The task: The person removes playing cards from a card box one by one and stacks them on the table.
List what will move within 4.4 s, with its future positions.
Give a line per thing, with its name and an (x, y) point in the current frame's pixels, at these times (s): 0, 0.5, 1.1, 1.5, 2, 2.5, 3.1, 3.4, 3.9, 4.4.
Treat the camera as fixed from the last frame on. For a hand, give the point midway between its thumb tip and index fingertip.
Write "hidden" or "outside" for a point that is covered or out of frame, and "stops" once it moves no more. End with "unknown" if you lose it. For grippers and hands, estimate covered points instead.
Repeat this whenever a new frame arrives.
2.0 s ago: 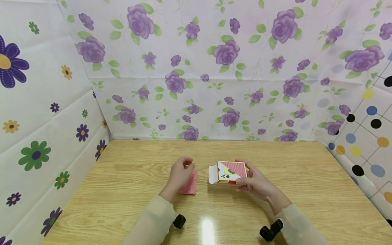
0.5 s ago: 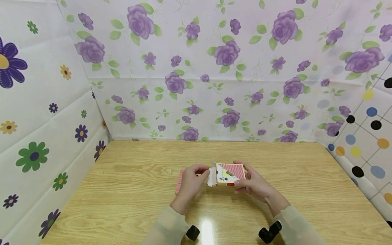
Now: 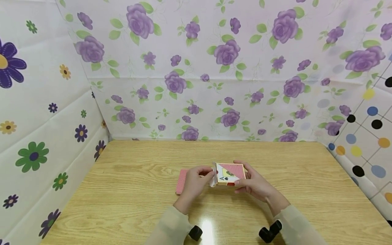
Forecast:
red-backed playing card: hidden hidden hidden (213, 174) (212, 174) (211, 174) (209, 172) (208, 172) (207, 171) (205, 170)
left hand: (212, 170) (215, 172) (212, 173) (211, 173) (210, 173) (207, 172) (203, 169) (201, 169) (197, 166) (192, 163)

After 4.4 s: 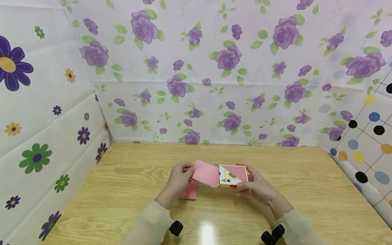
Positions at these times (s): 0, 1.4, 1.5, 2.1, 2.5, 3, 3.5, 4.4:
red-backed playing card: (206, 174) (191, 176) (190, 178) (186, 182) (187, 184) (189, 184) (188, 185) (190, 190)
left hand: (193, 167) (183, 160) (183, 160) (185, 165) (188, 168) stops

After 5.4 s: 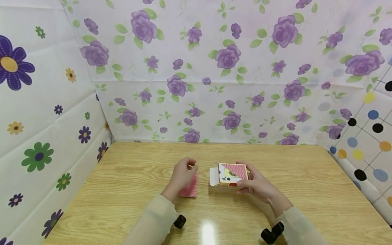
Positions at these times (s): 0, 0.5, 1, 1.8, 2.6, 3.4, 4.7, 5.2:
red-backed playing card: hidden hidden hidden hidden (215, 175) (213, 174) (209, 173) (206, 173)
left hand: (195, 163) (203, 165) (209, 169) (215, 175) (213, 176) (207, 173) (198, 169) (192, 165)

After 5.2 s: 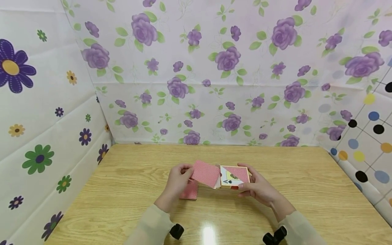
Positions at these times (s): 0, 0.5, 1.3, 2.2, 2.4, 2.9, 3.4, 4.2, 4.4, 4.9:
red-backed playing card: (206, 174) (197, 175) (187, 180) (186, 184) (187, 185) stops
left hand: (192, 167) (186, 164) (184, 166) (188, 170) (188, 171) (188, 171) (188, 171) (188, 170) (190, 168) (196, 166)

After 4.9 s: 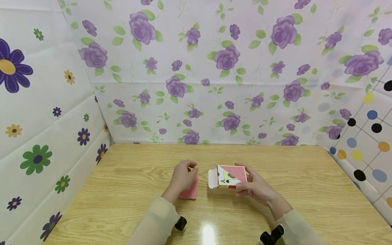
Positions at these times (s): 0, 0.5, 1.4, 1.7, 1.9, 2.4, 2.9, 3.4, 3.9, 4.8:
red-backed playing card: hidden hidden hidden hidden (214, 177) (213, 177) (211, 177) (209, 176) (206, 175) (195, 177)
left hand: (195, 165) (203, 169) (213, 175) (214, 176) (214, 176) (210, 175) (206, 173) (201, 170) (195, 167) (186, 164)

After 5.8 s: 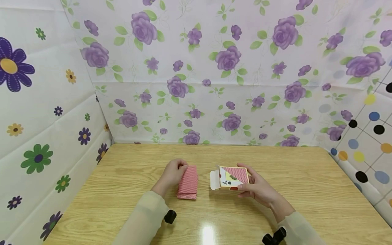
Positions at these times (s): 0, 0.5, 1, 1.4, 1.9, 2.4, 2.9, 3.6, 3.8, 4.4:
red-backed playing card: (188, 180) (187, 184) (187, 185) (187, 186) (188, 187) (190, 191) stops
left hand: (185, 165) (186, 167) (187, 169) (187, 171) (187, 171) (187, 168) (192, 165) (206, 168) (209, 171) (215, 175)

